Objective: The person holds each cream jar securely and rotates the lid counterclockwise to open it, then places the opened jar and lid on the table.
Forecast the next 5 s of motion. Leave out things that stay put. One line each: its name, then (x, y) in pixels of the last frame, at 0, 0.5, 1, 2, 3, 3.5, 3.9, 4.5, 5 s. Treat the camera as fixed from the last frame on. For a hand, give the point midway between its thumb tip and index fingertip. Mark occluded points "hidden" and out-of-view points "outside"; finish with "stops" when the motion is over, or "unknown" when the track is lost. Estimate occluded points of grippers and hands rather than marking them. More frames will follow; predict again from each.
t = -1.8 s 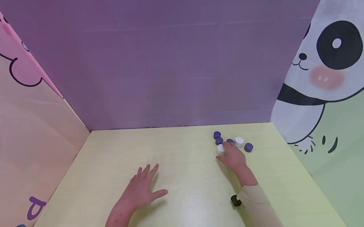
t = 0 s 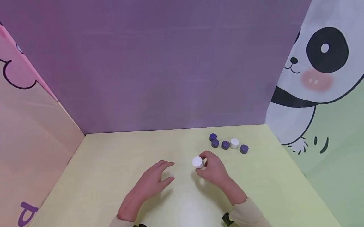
small white cream jar: (199, 165) (192, 164) (189, 166) (183, 170) stops
round white jar lid: (197, 161) (188, 162) (184, 165) (177, 170) stops
left hand: (169, 168) (173, 163) (175, 163) (175, 171) (173, 169) (174, 167) (172, 168) stops
right hand: (193, 162) (185, 162) (182, 165) (176, 171) stops

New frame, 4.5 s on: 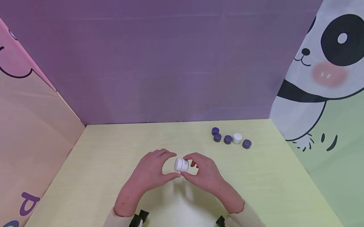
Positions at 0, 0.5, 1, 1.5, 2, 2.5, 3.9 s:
small white cream jar: (185, 165) (185, 166) (185, 166) (184, 166) (184, 166) (185, 165) (195, 157)
round white jar lid: (178, 165) (178, 165) (177, 164) (178, 166) (177, 165) (170, 164) (146, 156)
left hand: (173, 164) (173, 164) (174, 163) (173, 165) (174, 165) (167, 164) (143, 156)
right hand: (178, 165) (178, 166) (177, 166) (178, 166) (178, 166) (180, 165) (189, 157)

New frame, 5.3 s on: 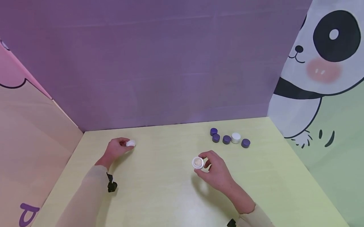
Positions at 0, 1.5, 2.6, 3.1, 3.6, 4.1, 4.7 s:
small white cream jar: (198, 163) (197, 142) (197, 136) (198, 137) stops
left hand: (128, 143) (134, 148) (150, 166) (149, 169) (151, 170) (151, 172) (154, 176)
right hand: (192, 163) (192, 142) (192, 136) (194, 138) (195, 138) (206, 135) (229, 134)

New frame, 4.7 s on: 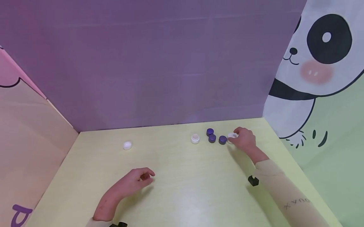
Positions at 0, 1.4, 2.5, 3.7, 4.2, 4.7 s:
small white cream jar: (231, 140) (233, 137) (195, 163) (178, 165) stops
round white jar lid: (232, 136) (233, 133) (192, 160) (172, 163) stops
left hand: (150, 176) (152, 176) (174, 158) (168, 165) stops
right hand: (226, 135) (226, 136) (188, 162) (169, 164) stops

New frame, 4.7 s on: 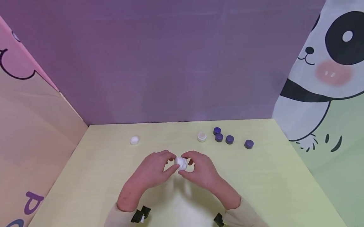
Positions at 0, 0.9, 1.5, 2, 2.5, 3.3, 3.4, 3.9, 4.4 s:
round white jar lid: (177, 163) (177, 163) (178, 164) (178, 163) (176, 163) (169, 161) (166, 160) (154, 156) (136, 152)
left hand: (172, 162) (172, 163) (172, 164) (173, 162) (174, 164) (166, 161) (163, 161) (149, 159) (135, 151)

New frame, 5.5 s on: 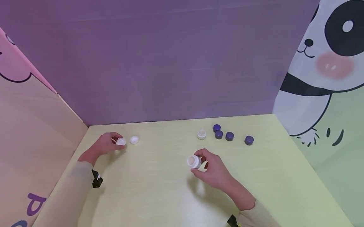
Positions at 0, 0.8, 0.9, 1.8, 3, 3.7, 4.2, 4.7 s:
small white cream jar: (194, 162) (193, 165) (193, 165) (195, 164) (204, 146) (204, 142) stops
left hand: (121, 142) (123, 142) (124, 142) (124, 143) (139, 147) (153, 156) (159, 159) (160, 161)
right hand: (187, 163) (186, 165) (186, 165) (188, 164) (198, 147) (198, 143) stops

